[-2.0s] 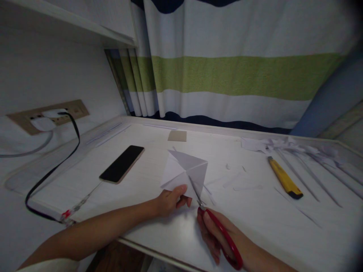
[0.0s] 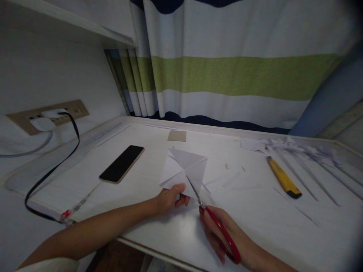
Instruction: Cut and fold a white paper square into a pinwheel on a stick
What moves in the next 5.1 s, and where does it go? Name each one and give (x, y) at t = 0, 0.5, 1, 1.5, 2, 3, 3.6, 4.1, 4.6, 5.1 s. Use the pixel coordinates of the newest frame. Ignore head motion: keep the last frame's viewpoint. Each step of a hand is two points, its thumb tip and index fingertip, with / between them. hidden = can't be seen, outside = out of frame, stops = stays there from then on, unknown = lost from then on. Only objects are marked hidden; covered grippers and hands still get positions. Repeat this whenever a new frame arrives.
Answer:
white paper square: (184, 171) (183, 171) (185, 172) (185, 172) (183, 172) (185, 172) (184, 172) (184, 173) (185, 174) (175, 164)
left hand: (184, 183)/(184, 206) (183, 184)/(182, 207) (184, 185)/(182, 208) (185, 185)/(182, 207) (185, 185)/(182, 207) (185, 186)/(181, 207) (184, 186)/(181, 208) (185, 186)/(181, 208) (185, 186)/(182, 210) (177, 174)/(182, 196)

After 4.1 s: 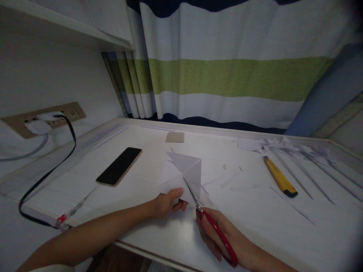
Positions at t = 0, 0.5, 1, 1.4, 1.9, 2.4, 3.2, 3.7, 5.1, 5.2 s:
red-handled scissors: (210, 224) (211, 224) (204, 219) (220, 176) (216, 167) (222, 160) (228, 173) stops
white paper square: (182, 175) (183, 175) (173, 165) (185, 173) (186, 174) (181, 172) (191, 170) (186, 151) (206, 173) (206, 173)
small piece of clear tape: (233, 168) (233, 168) (233, 168) (233, 168) (233, 168) (233, 168) (228, 166) (245, 163) hidden hidden
left hand: (183, 188)/(179, 210) (183, 188)/(180, 211) (175, 175)/(180, 197) (186, 181)/(190, 203) (190, 183)/(187, 204) (188, 182)/(181, 199) (194, 179)/(192, 200) (193, 164)/(191, 170) (207, 180)/(208, 189) (207, 180)/(207, 191)
right hand: (199, 218)/(200, 231) (196, 218)/(199, 233) (198, 216)/(207, 227) (224, 184)/(230, 180) (223, 180)/(228, 173) (225, 177)/(225, 170) (229, 169)/(224, 162) (251, 165)/(246, 162) (242, 180)/(232, 170) (236, 189)/(226, 183)

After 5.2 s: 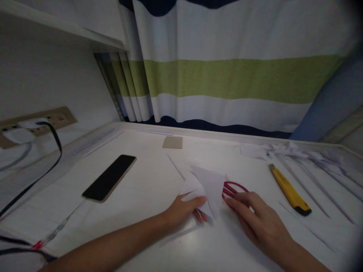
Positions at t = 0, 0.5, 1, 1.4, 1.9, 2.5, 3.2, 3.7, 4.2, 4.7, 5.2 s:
white paper square: (205, 188) (204, 190) (210, 199) (214, 203) (215, 207) (216, 206) (203, 195) (205, 228) (210, 237) (210, 240) (213, 245)
small piece of clear tape: hidden hidden hidden hidden hidden hidden hidden hidden (226, 228) (216, 211) (214, 222)
left hand: (206, 198)/(206, 211) (205, 197)/(204, 215) (211, 212)/(207, 226) (210, 209)/(203, 232) (215, 219)/(212, 226) (215, 221)/(211, 226) (197, 194)/(198, 190) (206, 214)/(204, 200) (213, 235)/(201, 207) (198, 253)/(207, 235) (204, 243)/(207, 247)
right hand: (241, 210)/(228, 201) (220, 247)/(216, 243) (226, 237)/(214, 225) (223, 239)/(215, 232) (224, 224)/(219, 222) (225, 221)/(225, 215) (230, 256)/(222, 249) (243, 259)/(233, 251) (225, 251)/(218, 245) (225, 239)/(220, 235) (224, 238)/(217, 234)

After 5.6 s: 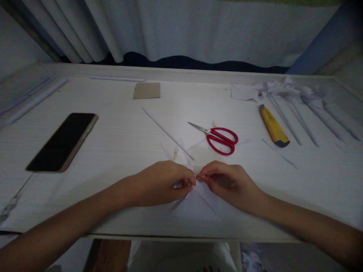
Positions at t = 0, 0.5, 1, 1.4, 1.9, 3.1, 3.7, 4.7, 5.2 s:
white paper square: (196, 192) (194, 190) (193, 189) (195, 192) (196, 195) (193, 199) stops
left hand: (189, 189)/(193, 193) (189, 180)/(190, 186) (188, 180)/(189, 187) (193, 183)/(193, 191) (194, 187)/(197, 191) (194, 186)/(193, 192) (189, 187)/(197, 190) stops
right hand: (207, 181)/(200, 179) (208, 223)/(199, 227) (205, 224)/(203, 226) (208, 206)/(200, 204) (209, 191)/(201, 187) (204, 204)/(197, 201) (205, 207)/(198, 203) (199, 208)/(197, 196) (200, 209)/(196, 194)

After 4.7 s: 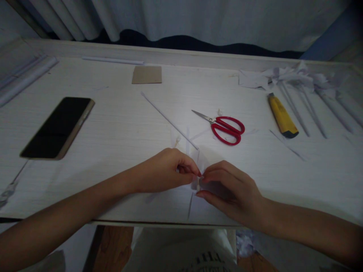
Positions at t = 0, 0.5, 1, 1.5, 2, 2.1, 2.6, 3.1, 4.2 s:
right hand: (204, 196)/(201, 185) (205, 198)/(200, 183) (205, 197)/(200, 184) (204, 197)/(201, 182) (203, 198)/(196, 190) (203, 198)/(197, 192) (205, 198)/(198, 192) (207, 198)/(198, 195) (209, 194)/(198, 192)

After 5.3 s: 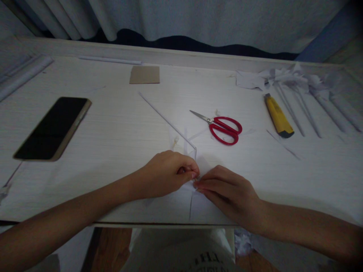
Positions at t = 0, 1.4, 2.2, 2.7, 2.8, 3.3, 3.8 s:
left hand: (194, 173)/(196, 179) (201, 203)/(196, 186) (201, 199)/(199, 187) (202, 199)/(201, 188) (202, 197)/(201, 186) (202, 199)/(198, 183) (202, 201)/(197, 188)
right hand: (206, 193)/(195, 188) (207, 192)/(201, 184) stops

